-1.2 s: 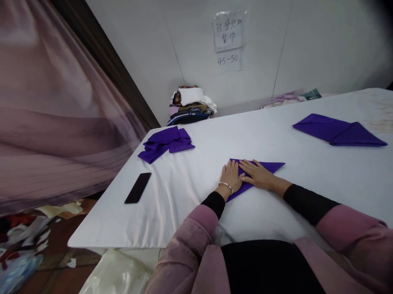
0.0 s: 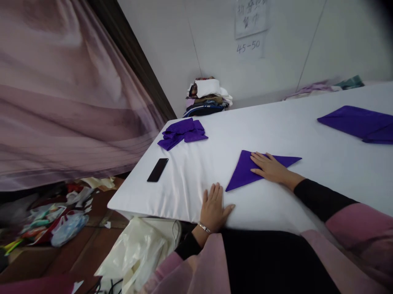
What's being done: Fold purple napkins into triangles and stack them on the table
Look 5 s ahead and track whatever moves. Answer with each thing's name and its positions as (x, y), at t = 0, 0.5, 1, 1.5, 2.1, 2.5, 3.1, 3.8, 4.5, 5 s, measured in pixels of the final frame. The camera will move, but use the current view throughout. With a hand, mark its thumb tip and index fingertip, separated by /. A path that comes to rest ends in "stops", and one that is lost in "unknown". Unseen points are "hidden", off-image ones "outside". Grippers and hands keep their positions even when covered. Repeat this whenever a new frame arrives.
purple cloth napkin: (252, 170) (252, 168) (252, 166) (255, 165) (258, 164) (255, 166) (256, 174) (259, 160) stops
left hand: (233, 205)/(224, 188) (230, 192)/(232, 190) (235, 181)/(237, 179) (258, 165)/(248, 153) (260, 167)/(249, 155) (246, 156)/(248, 155) (231, 170)/(238, 168) (238, 163)/(235, 168) (238, 161)/(234, 168) (236, 160)/(234, 167)
right hand: (252, 171)/(248, 156) (253, 169)/(249, 155) (254, 170)/(248, 155) (253, 169)/(247, 154) (295, 149)/(296, 141) (263, 181)/(250, 174) (266, 196)/(251, 190) (264, 151)/(264, 149) (266, 148)/(268, 149) (267, 148)/(266, 145)

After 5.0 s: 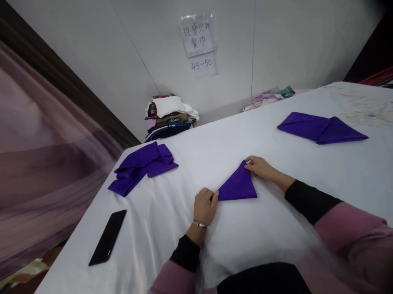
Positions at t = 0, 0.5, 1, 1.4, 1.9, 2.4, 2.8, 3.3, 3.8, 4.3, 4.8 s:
left hand: (217, 191)/(216, 201) (217, 193)/(216, 201) (215, 195)/(214, 199) (216, 196)/(216, 202) (214, 198)/(216, 203) (214, 201)/(214, 206) (230, 191)/(228, 183) (250, 194)/(239, 177) stops
right hand: (245, 167)/(243, 163) (245, 166)/(244, 162) (245, 166)/(245, 164) (243, 164)/(244, 160) (243, 165)/(243, 162) (242, 164)/(243, 164) (242, 164)/(242, 163) (241, 161)/(244, 162) (226, 183)/(222, 169) (230, 162)/(229, 152) (229, 185)/(224, 170)

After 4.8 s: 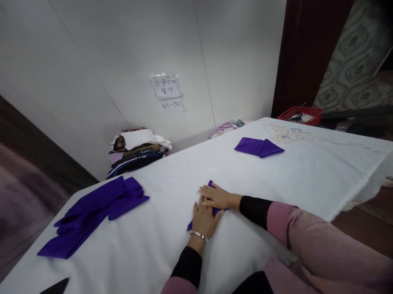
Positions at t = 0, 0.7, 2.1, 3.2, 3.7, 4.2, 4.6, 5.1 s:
left hand: (221, 210)/(212, 196) (202, 245)/(191, 225) (197, 231)/(197, 231) (193, 226)/(196, 229) (195, 224)/(196, 230) (193, 224)/(195, 230) (192, 224)/(194, 229) (195, 215)/(195, 208)
right hand: (202, 206)/(198, 193) (204, 208)/(199, 195) (213, 219)/(205, 201) (212, 188)/(213, 185) (215, 186)/(216, 188) (216, 186)/(217, 188) (215, 186)/(217, 187) (214, 186)/(219, 190)

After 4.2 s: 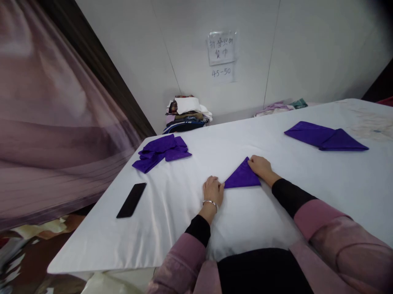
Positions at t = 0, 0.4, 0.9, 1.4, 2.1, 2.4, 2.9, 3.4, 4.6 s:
left hand: (222, 184)/(223, 188) (221, 183)/(222, 188) (225, 178)/(226, 172) (252, 180)/(243, 168) (253, 181)/(244, 168) (253, 181)/(243, 169) (252, 182)/(249, 166) (225, 187)/(222, 178) (217, 184)/(218, 186)
right hand: (250, 161)/(250, 164) (249, 161)/(250, 163) (248, 162)/(252, 167) (249, 159)/(250, 161) (235, 169)/(232, 159) (236, 167)/(232, 159) (232, 173)/(230, 164) stops

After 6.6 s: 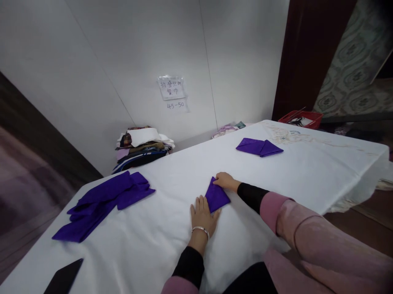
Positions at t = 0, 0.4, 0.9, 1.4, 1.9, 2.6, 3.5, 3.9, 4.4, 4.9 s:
purple cloth napkin: (214, 198) (216, 198) (217, 198) (219, 198) (218, 192) (212, 200) (210, 203) (209, 204) (209, 204) (206, 206)
left hand: (217, 209)/(205, 197) (220, 209)/(206, 198) (221, 210)/(206, 198) (224, 215)/(209, 196) (215, 210)/(209, 191) (195, 214)/(194, 202) (202, 208)/(197, 201) (200, 211)/(196, 203) stops
right hand: (214, 183)/(216, 183) (215, 181)/(217, 179) (214, 182)/(215, 182) (218, 177)/(217, 174) (215, 172)/(216, 171) (226, 180)/(228, 180) (226, 196)/(231, 199) (227, 199)/(236, 201) (231, 202)/(226, 196) (213, 214)/(203, 200)

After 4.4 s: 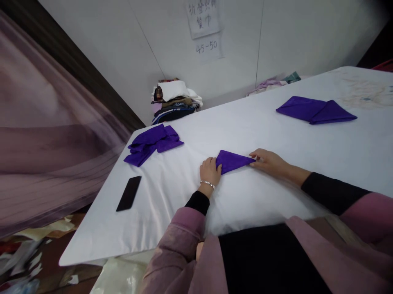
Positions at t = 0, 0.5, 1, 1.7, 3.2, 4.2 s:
purple cloth napkin: (229, 162) (226, 162) (224, 164) (223, 167) (223, 166) (229, 160)
left hand: (220, 165)/(217, 159) (220, 166)/(215, 158) (220, 165)/(215, 158) (209, 184)/(205, 176) (203, 184)/(209, 180) (232, 168)/(222, 156)
right hand: (252, 164)/(248, 158) (231, 171)/(224, 157) (224, 171)/(221, 154) (226, 170)/(222, 154) (227, 173)/(222, 159) (242, 171)/(236, 152)

